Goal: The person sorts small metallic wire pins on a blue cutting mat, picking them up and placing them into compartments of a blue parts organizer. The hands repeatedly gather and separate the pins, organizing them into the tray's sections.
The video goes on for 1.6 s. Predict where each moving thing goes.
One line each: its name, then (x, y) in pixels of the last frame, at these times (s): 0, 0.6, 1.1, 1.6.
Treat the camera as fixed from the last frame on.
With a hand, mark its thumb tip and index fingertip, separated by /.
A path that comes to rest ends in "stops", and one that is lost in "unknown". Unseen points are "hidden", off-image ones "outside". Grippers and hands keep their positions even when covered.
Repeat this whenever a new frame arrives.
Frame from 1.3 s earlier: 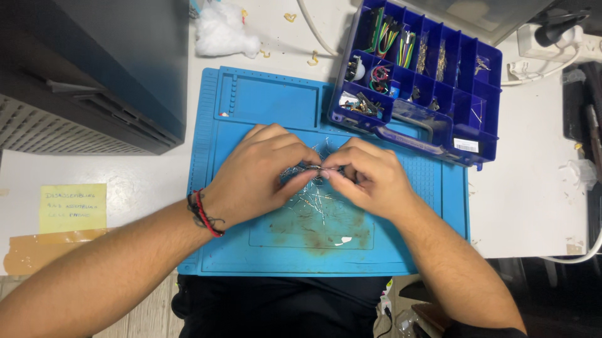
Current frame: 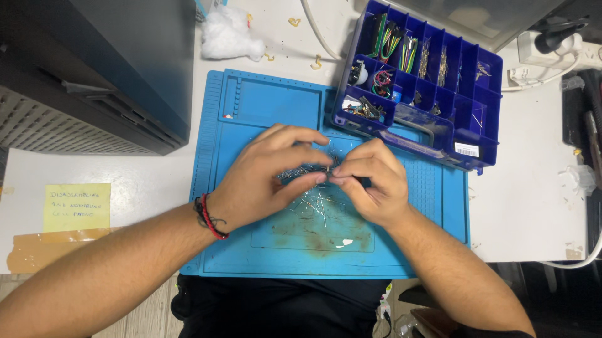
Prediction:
left hand: (321, 176)/(332, 165) (322, 173)/(322, 175) (323, 175)/(333, 175) (318, 170)/(330, 169)

